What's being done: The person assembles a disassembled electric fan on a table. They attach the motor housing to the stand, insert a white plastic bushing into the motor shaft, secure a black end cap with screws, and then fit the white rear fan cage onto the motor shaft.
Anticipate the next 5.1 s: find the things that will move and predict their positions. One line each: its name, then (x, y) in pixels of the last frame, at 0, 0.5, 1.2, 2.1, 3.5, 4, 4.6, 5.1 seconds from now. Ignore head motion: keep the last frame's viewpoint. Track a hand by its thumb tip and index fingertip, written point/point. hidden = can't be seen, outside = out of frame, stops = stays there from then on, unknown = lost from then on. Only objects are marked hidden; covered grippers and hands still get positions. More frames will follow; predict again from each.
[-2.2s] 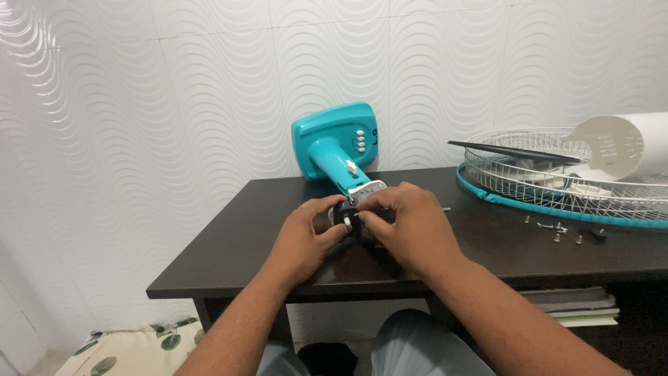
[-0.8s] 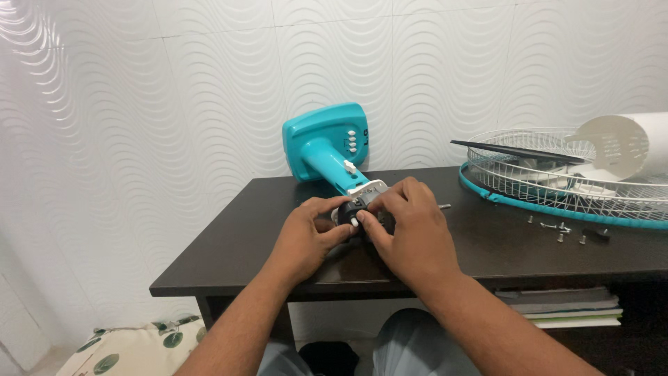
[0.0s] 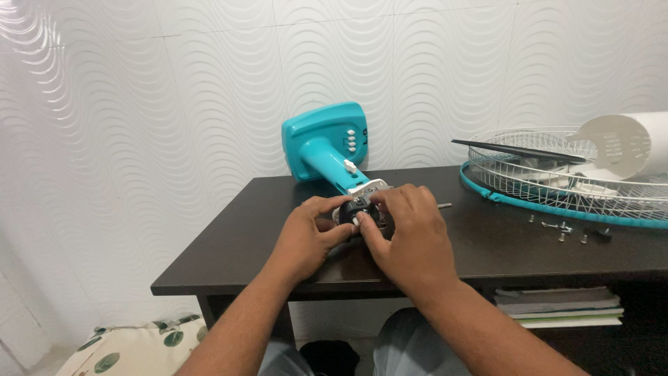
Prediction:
right hand: (364, 219)/(375, 206) (363, 214)/(374, 212) (366, 221)/(371, 214) (368, 233)/(362, 199) (631, 229)/(634, 220) (574, 224)/(579, 220) (365, 207)/(379, 213) (367, 213)/(378, 214)

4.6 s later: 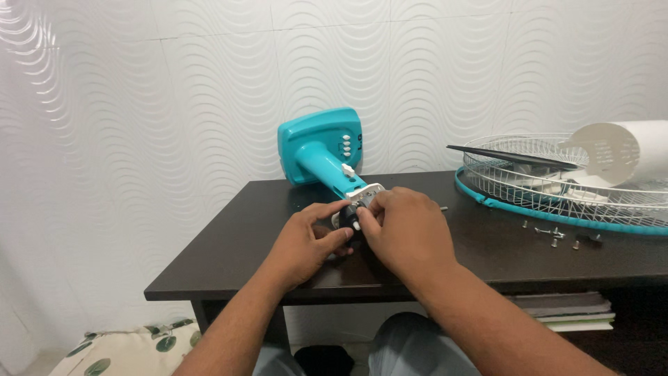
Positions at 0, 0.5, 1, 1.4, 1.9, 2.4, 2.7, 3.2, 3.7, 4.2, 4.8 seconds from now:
right hand: (360, 212)/(374, 218) (362, 217)/(373, 219) (361, 213)/(373, 219) (363, 211)/(377, 218) (394, 214)/(404, 212) (616, 231)/(622, 230) (607, 235)/(611, 231) (611, 237)/(613, 232) (588, 228)/(595, 224) (563, 228)/(570, 228) (537, 194)/(545, 206)

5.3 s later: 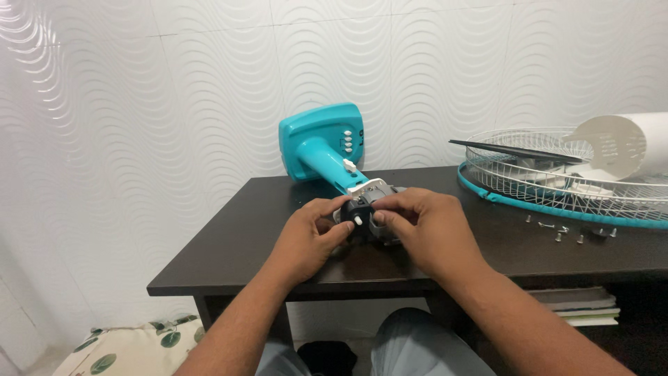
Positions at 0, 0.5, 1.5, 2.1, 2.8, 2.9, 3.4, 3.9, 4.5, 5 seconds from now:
right hand: (376, 215)/(376, 202) (371, 223)/(369, 214) (374, 215)/(369, 209) (374, 213)/(371, 206) (369, 216)/(379, 208) (368, 215)/(376, 209) (367, 214)/(376, 209) (366, 215)/(375, 210) (416, 222)/(419, 215) (482, 250)/(483, 244)

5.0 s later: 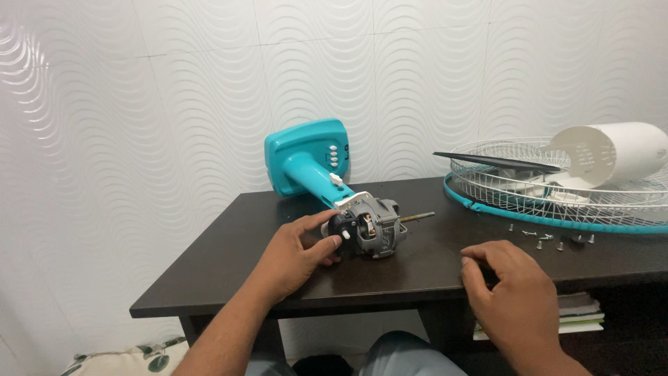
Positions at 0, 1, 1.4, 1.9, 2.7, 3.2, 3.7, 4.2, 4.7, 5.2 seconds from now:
teal fan stand with motor: (331, 191) (301, 192) (305, 192) stops
black end cap with white peg: (342, 229) (315, 228) (318, 228) (319, 230) stops
yellow screwdriver: hidden (386, 220) (387, 221) (383, 226) (371, 237) (365, 243) (362, 237) (357, 233) (363, 238) (366, 240)
left hand: (340, 240)/(340, 212) (312, 238)/(313, 217) (314, 240)/(318, 216) (317, 241)/(309, 211) (330, 246)/(310, 210) (331, 240)/(312, 209) (334, 237)/(326, 206) (323, 228)/(324, 213) (323, 228)/(325, 216) (325, 228)/(318, 209)
right hand: (467, 261)/(468, 254) (391, 231)/(409, 213) (393, 225)/(404, 218) (426, 204)/(423, 205) (371, 236)/(376, 232) (363, 243)/(368, 237) (360, 247)/(361, 231) (349, 236)/(365, 226) (361, 245)/(372, 231) (367, 250)/(379, 231)

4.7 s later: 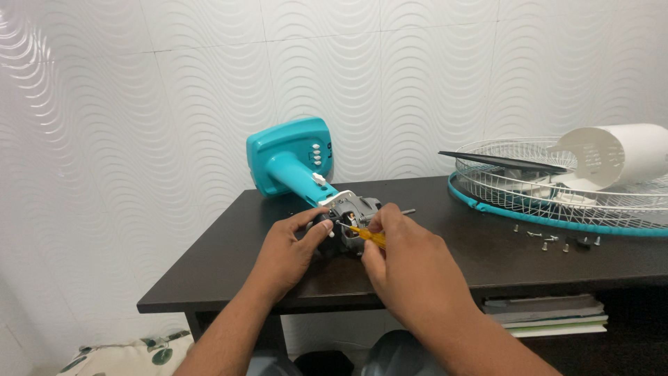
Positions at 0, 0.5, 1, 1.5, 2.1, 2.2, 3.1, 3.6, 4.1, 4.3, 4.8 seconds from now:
black end cap with white peg: (328, 227) (329, 227) (330, 227) (331, 228) (332, 228) (332, 227) (334, 226) (338, 231) (350, 231) stops
yellow screwdriver: (368, 236) (372, 239) (369, 237) (363, 233) (361, 234) (360, 233) (363, 232) (368, 237) (382, 234) stops
left hand: (329, 225)/(330, 214) (330, 225)/(324, 207) (335, 226)/(333, 212) (334, 225)/(332, 214) (334, 227)/(333, 210) (334, 225)/(333, 209) (337, 230)/(335, 208) (340, 243)/(333, 204) (370, 261)/(348, 191) (365, 250)/(352, 196) (364, 249)/(352, 190)
right hand: (367, 243)/(378, 229) (372, 248)/(385, 229) (369, 238)/(379, 228) (374, 238)/(376, 256) (362, 249)/(369, 243) (361, 241)/(369, 246) (364, 238)/(372, 245) (373, 242)/(369, 248) (383, 242)/(385, 228) (380, 240)/(387, 236) (385, 242)/(389, 246)

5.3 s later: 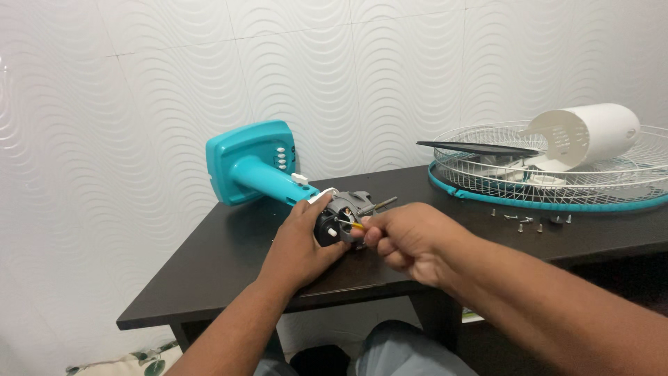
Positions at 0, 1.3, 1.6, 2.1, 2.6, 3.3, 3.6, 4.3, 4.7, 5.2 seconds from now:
yellow screwdriver: (358, 226) (353, 228) (357, 231) (361, 224) (361, 223) (363, 222) (362, 222) (361, 222) (361, 222) (372, 232)
left hand: (348, 243)/(329, 189) (345, 245)/(326, 196) (346, 245)/(326, 195) (352, 239)/(321, 210) (348, 235)/(325, 200) (344, 242)/(331, 196) stops
right hand: (368, 215)/(362, 226) (356, 225)/(352, 231) (362, 241)/(364, 241) (367, 234)/(372, 226) (364, 231)/(371, 228) (370, 224)/(374, 221) (366, 224)/(369, 227) (370, 218)/(368, 221) (366, 223)/(371, 223) (372, 221)/(364, 227)

